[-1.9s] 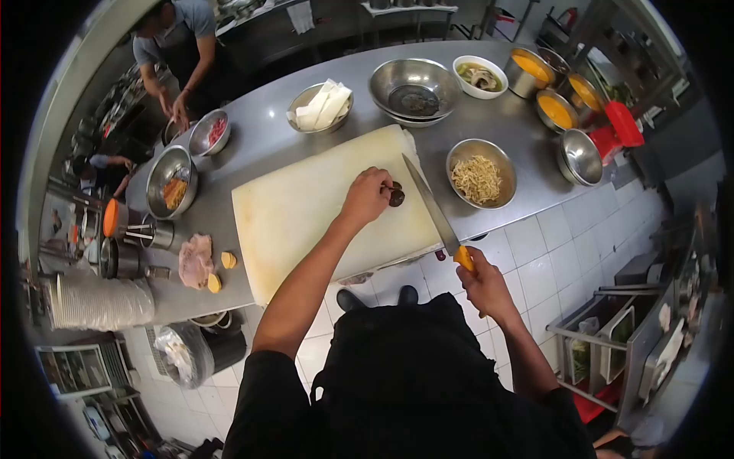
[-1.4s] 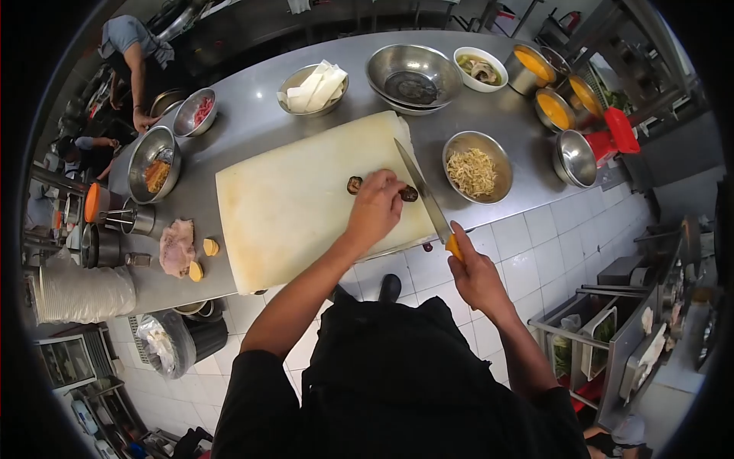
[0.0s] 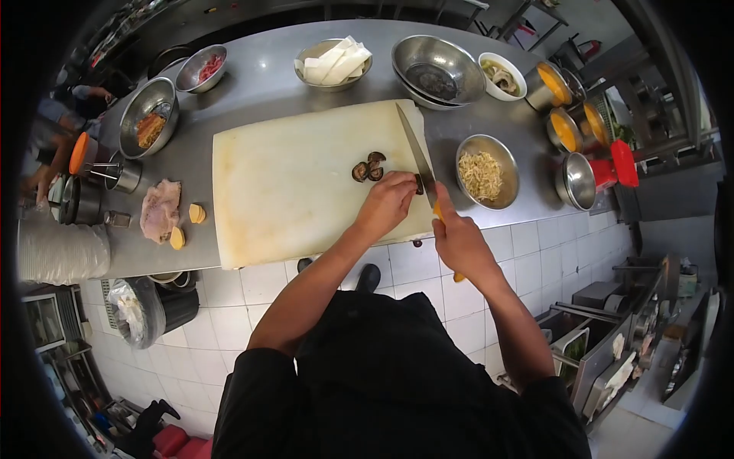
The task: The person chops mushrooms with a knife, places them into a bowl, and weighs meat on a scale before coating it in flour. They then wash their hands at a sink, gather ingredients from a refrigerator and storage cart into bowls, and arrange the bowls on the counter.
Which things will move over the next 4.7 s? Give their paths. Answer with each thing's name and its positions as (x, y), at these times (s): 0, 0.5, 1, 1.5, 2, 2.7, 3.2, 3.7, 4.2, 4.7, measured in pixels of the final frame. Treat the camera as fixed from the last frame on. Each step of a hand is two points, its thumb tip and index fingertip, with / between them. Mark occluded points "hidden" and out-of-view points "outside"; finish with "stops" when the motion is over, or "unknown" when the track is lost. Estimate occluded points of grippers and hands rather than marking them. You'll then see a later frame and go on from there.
yellow-handled chef's knife: (428, 185) (424, 181) (420, 183) (414, 180) (409, 186) (416, 178) (408, 172) (405, 168) (402, 171) (400, 173)
dark shiitake mushrooms: (369, 169) (369, 169) (369, 169) (369, 169) (379, 165) (406, 177) (405, 174) (402, 174) (405, 174) (416, 177)
left hand: (413, 192)/(415, 188) (409, 185)/(410, 180) (407, 186)/(409, 184) (404, 188)/(408, 185) (375, 158)/(379, 151) (397, 179)/(403, 177) stops
right hand: (439, 224)/(443, 183) (433, 221)/(441, 180) (426, 215)/(433, 175) (416, 214)/(427, 175) (417, 224)/(426, 187) (423, 213)/(429, 173) (414, 205)/(422, 165) (411, 203)/(418, 163) (411, 205)/(419, 165) (408, 209)/(415, 166)

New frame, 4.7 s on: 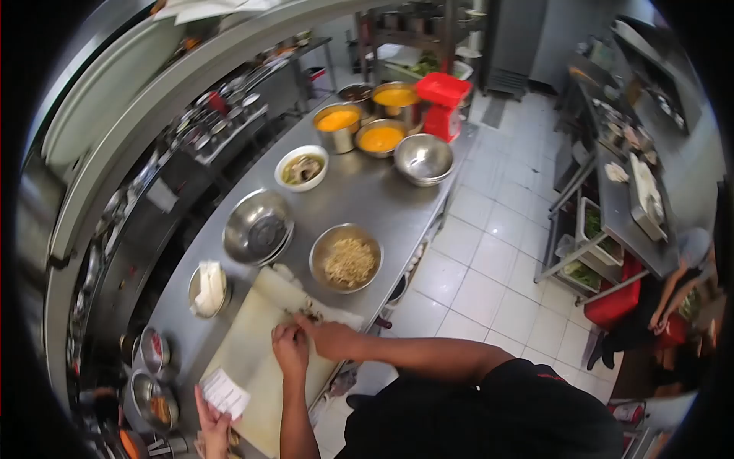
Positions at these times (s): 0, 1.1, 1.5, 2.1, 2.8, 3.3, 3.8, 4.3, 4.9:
yellow-handled chef's knife: (305, 318) (278, 336) stops
dark shiitake mushrooms: (310, 316) (282, 335) stops
white paper order ticket: (225, 395) (225, 395) (225, 395) (238, 406) (237, 387) (177, 276) (166, 194) (170, 175) (171, 133)
left hand: (298, 331)/(299, 327) (207, 408)/(195, 400) (268, 357)/(261, 350) (225, 401)/(207, 392) (236, 385)/(210, 374) (148, 318)/(137, 296) (116, 247)/(123, 236) (91, 237)/(114, 240) (258, 348)/(251, 342)
right hand: (322, 341)/(299, 312) (260, 392)/(254, 380) (295, 381)/(293, 352) (307, 358)/(296, 339) (265, 371)/(271, 360) (173, 276)/(165, 264) (149, 186)/(147, 186) (145, 148)/(153, 165) (313, 372)/(304, 349)

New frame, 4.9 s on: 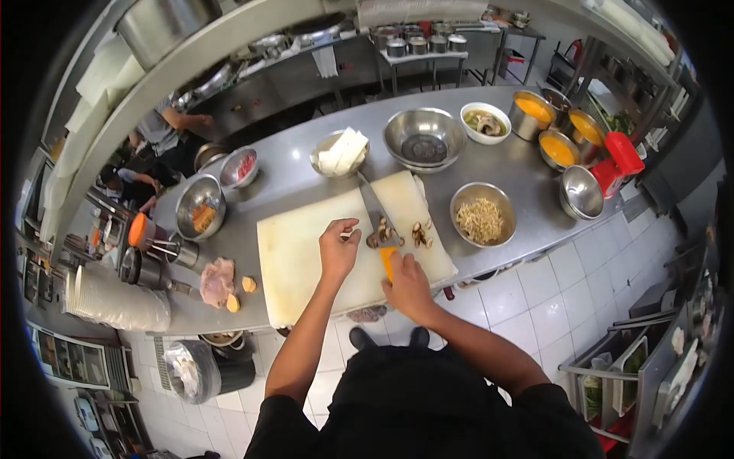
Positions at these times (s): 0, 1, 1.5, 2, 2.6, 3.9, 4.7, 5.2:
left hand: (357, 227)/(355, 219) (385, 244)/(382, 237) (381, 249)/(386, 242) (381, 249)/(384, 244) (382, 248)/(382, 245) (375, 251)/(377, 245) (371, 253)/(373, 248) (370, 254)/(372, 250)
right hand: (386, 282)/(397, 258) (406, 251)/(411, 236) (408, 252)/(413, 240) (402, 251)/(409, 243) (399, 258)/(406, 250) (392, 259)/(400, 249) (390, 259)/(398, 250) (383, 265)/(392, 256)

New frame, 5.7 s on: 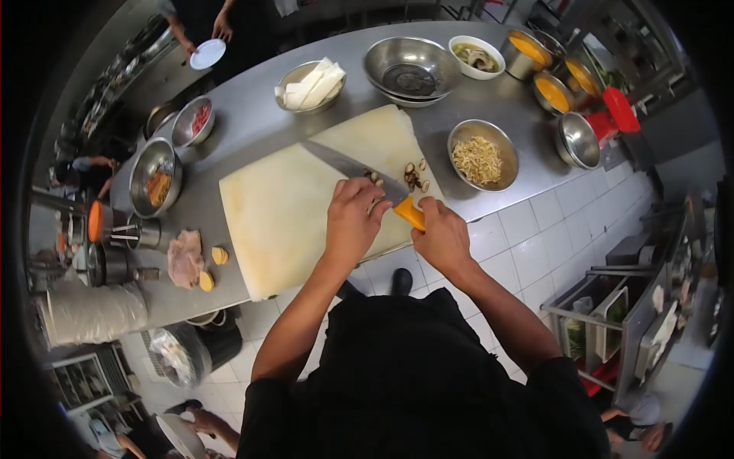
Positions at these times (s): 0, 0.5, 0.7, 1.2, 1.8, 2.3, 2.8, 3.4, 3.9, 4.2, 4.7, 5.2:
yellow-handled chef's knife: (382, 188) (395, 198) (406, 197) (460, 202) (440, 224) (433, 237) (521, 213) (501, 217) (559, 230) (490, 211) (363, 179) (366, 184)
dark shiitake mushrooms: (375, 184) (379, 189) (376, 190) (385, 184) (390, 181) (389, 173) (485, 141) (468, 146) stops
left hand: (383, 200)/(381, 192) (372, 174)/(371, 167) (371, 213)/(362, 195) (397, 196)/(361, 169) (392, 170)/(383, 159) (400, 169)/(390, 157) (490, 124)/(485, 108) (460, 161)/(457, 146) (485, 152)/(487, 150) (372, 155)/(371, 155) (234, 268)/(232, 264) (424, 192)/(419, 182)
right hand: (423, 226)/(426, 209) (432, 240)/(437, 228) (444, 245)/(450, 230) (477, 260)/(481, 250) (462, 278)/(462, 270) (452, 278)/(446, 276) (525, 261)/(520, 250) (521, 258)/(505, 252) (565, 278)/(554, 270) (516, 266)/(511, 242) (413, 204)/(413, 195) (622, 132)/(624, 125)

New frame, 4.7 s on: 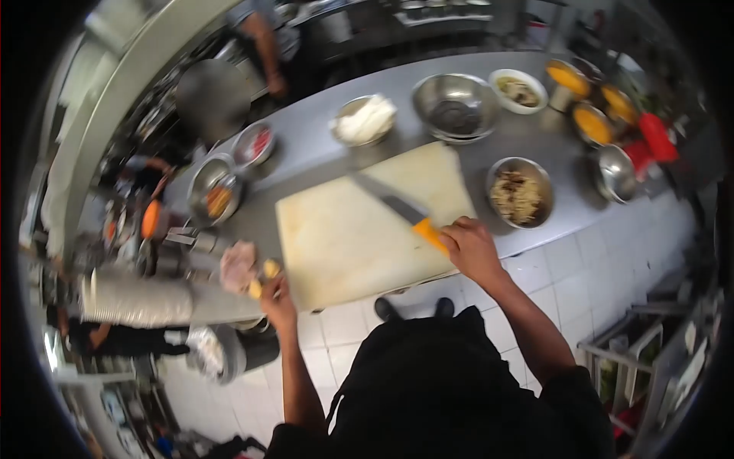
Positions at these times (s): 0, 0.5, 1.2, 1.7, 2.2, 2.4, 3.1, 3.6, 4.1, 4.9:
dark shiitake mushrooms: (512, 181) (512, 181) (512, 181) (512, 181) (393, 174) (334, 174) (213, 200) (280, 156) (294, 153) hidden
steel bowl of pale shredded strips: (520, 193) (520, 193) (518, 192) (518, 195) (403, 183) (346, 180) (222, 202) (294, 156) (308, 154) (372, 120)
steel bowl of white tofu slices: (364, 120) (364, 120) (364, 120) (364, 120) (364, 120) (364, 120) (364, 120) (366, 120) (371, 110) (370, 105)
white ceramic serving dish: hidden hidden hidden hidden hidden hidden (312, 167) (377, 131) stops
left hand: (284, 281)/(281, 277) (462, 227)/(458, 218) (494, 196)/(487, 199) (495, 201)/(484, 190) unknown
right hand: (451, 238)/(451, 230) (647, 167)/(649, 159) unknown

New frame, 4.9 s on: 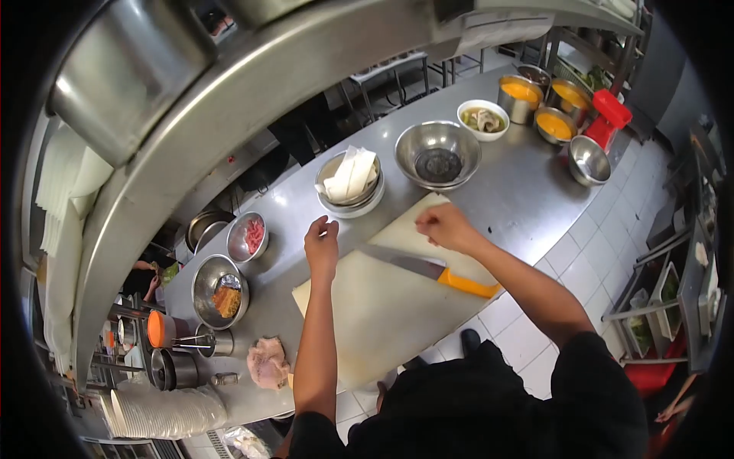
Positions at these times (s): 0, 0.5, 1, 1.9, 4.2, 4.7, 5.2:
white paper order ticket: (505, 30) (523, 36) (525, 53) (525, 54) hidden hidden hidden
small empty steel bowl: (589, 161) (589, 161) (589, 161) (589, 161) hidden hidden (670, 140)
left hand: (337, 221)/(326, 214) (475, 52)/(435, 52) (459, 42)/(436, 50) (427, 111)/(392, 94) (609, 136)/(605, 130) (632, 180)/(629, 179) (670, 140)/(669, 138)
right hand: (415, 220)/(417, 220) (535, 22)/(521, 31) stops

